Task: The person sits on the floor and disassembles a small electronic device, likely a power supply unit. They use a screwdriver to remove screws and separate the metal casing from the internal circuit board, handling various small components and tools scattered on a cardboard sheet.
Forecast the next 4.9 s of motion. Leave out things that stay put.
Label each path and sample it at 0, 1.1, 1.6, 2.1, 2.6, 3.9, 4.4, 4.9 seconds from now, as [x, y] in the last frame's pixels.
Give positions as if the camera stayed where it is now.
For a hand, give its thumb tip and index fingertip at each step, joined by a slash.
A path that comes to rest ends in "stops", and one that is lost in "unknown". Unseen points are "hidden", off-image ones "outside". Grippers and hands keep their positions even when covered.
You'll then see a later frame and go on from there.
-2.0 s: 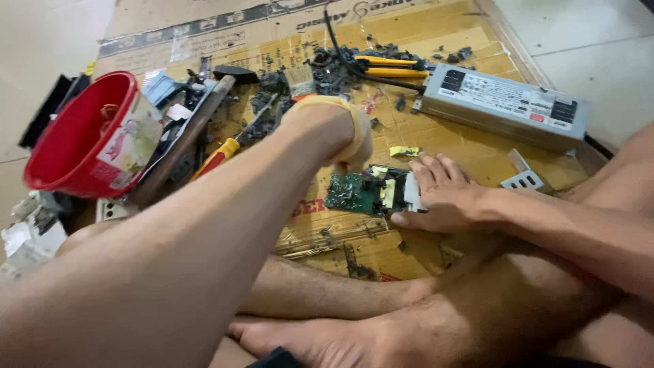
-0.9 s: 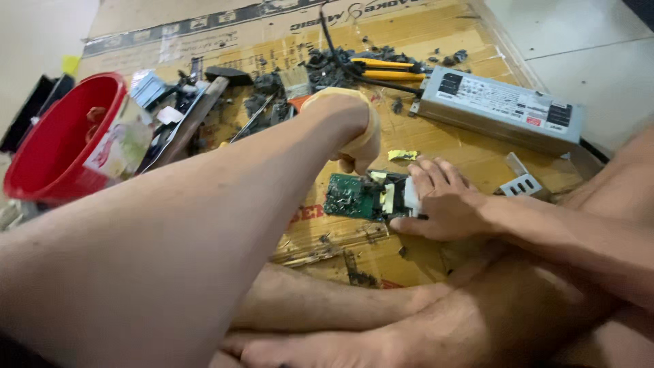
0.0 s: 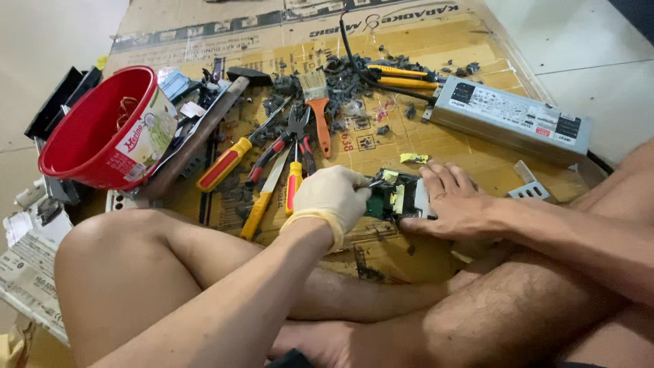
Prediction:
small screwdriver with amber handle: [374, 183] hidden [372, 189] [366, 184] [371, 189] hidden [387, 282] [387, 282]
small yellow-taped transformer: [389, 177] [389, 177] [389, 177] [389, 177] [389, 172] [406, 189] [408, 208] [409, 209]
left hand: [365, 190]/[371, 187] [367, 182]/[367, 179] [378, 200]/[376, 187] [368, 188]/[369, 184] [387, 195]/[385, 194] [407, 198]/[411, 194] [412, 228]/[402, 219] [407, 224]/[406, 218]
right hand: [399, 220]/[422, 169] [402, 225]/[421, 169] [399, 218]/[423, 168] [398, 210]/[421, 169] [377, 179]/[392, 165] [419, 188]/[395, 191] [403, 234]/[412, 230] [415, 204]/[413, 217]

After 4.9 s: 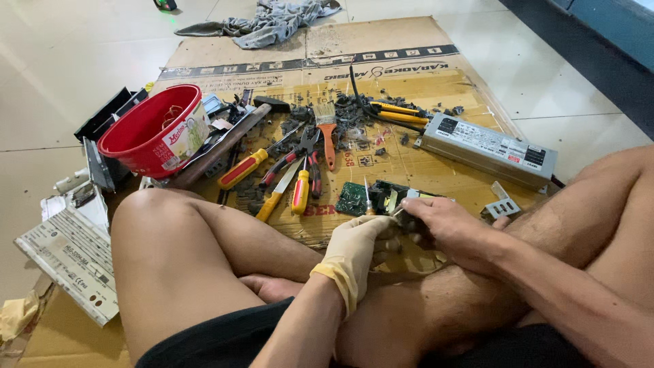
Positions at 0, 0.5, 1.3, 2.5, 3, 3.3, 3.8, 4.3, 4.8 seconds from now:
knife with yellow handle: [278, 192] [291, 170] [296, 133] [366, 213] [357, 209] stops
small yellow-taped transformer: [398, 212] [411, 202] [426, 204] [409, 195] [397, 198] [385, 201] [390, 217] [392, 208] [391, 203]
left hand: [395, 220]/[395, 218] [299, 192]/[284, 190] [299, 148]/[285, 159] [361, 187]/[380, 196] [349, 180]/[373, 200] [386, 205]/[371, 213] [384, 208]/[376, 216] [387, 209]/[380, 211] [384, 207]/[378, 211]
right hand: [402, 205]/[400, 218] [410, 176]/[406, 205] [407, 180]/[403, 195] [416, 185]/[411, 188] [405, 192]/[386, 185] [375, 214]/[379, 214] [386, 218]/[390, 223] [390, 214]/[396, 219] [395, 210]/[402, 222]

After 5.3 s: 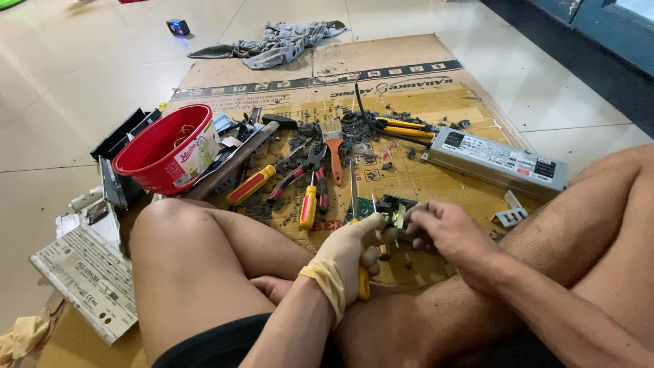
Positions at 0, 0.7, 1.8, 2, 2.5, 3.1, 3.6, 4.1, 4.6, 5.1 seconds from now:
knife with yellow handle: [356, 221] [357, 220] [362, 222] [363, 230] [389, 197] [399, 215] [414, 191] [414, 188] [410, 200] [405, 197]
small yellow-taped transformer: [398, 218] [382, 223] [395, 222] [401, 221] [412, 211] [425, 216] [417, 214] [417, 212] [415, 208] [412, 207]
left hand: [379, 213]/[382, 224] [376, 217]/[389, 224] [395, 216]/[389, 232] [365, 195]/[386, 225] [395, 220]/[391, 209] [400, 230]/[393, 233] [404, 198]/[413, 224] [408, 199]/[412, 205] [407, 204]/[410, 209] [395, 213]/[401, 217]
right hand: [410, 215]/[407, 226] [426, 218]/[411, 217] [377, 229]/[385, 222] [393, 219]/[399, 217] [409, 210]/[410, 207] [422, 206]/[416, 210] [407, 206]/[409, 209] [410, 204]/[400, 211] [412, 208]/[407, 209] [407, 204]/[404, 207]

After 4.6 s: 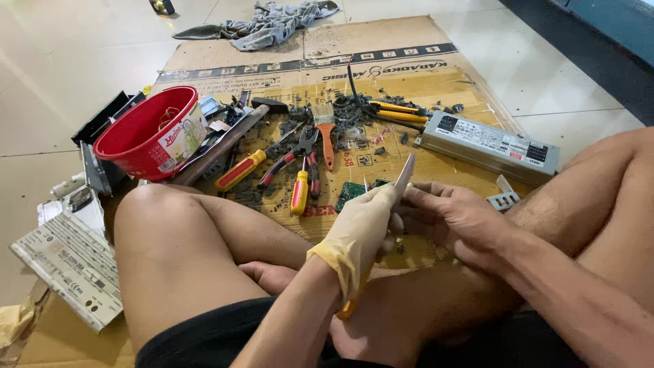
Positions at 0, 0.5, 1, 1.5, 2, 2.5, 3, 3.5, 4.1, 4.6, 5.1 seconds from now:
knife with yellow handle: [402, 184] [396, 181] [396, 180] [399, 195] [401, 188] [409, 188] [410, 187] [406, 188] [408, 198] [403, 193] [410, 194]
left hand: [398, 188]/[401, 193] [387, 197]/[393, 202] [390, 196]/[394, 202] [406, 197]/[398, 189] [399, 199]/[399, 188] [410, 203]/[401, 188] [406, 201]/[402, 181] [403, 202]/[406, 186] [407, 207]/[402, 189] [399, 205]/[400, 191] [408, 201]/[401, 186]
right hand: [403, 192]/[398, 193] [398, 187]/[395, 191] [401, 190]/[402, 191] [400, 190]/[401, 189] [401, 194]/[401, 191] [410, 190]/[405, 184] [412, 192]/[405, 200] [413, 186]/[403, 194] [414, 189]/[406, 191] [411, 186]/[399, 189] [419, 183]/[411, 186]

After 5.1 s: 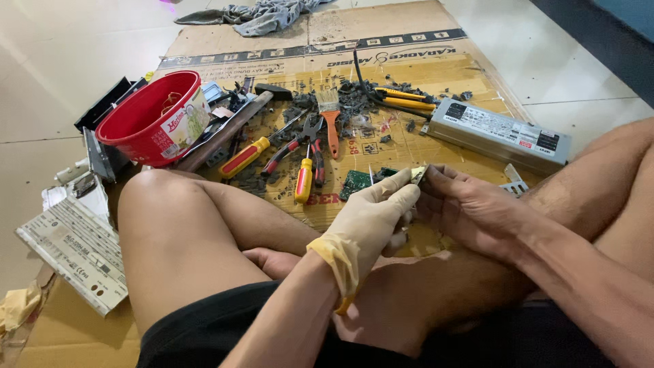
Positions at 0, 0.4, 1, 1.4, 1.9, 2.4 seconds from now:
knife with yellow handle: [417, 180] [424, 173] [417, 173] [381, 208] [416, 174] [424, 165]
left hand: [415, 187]/[408, 172] [428, 183]/[424, 170] [419, 181]/[419, 171] [392, 164]/[397, 166] [423, 176]/[415, 162] [424, 179]/[423, 164]

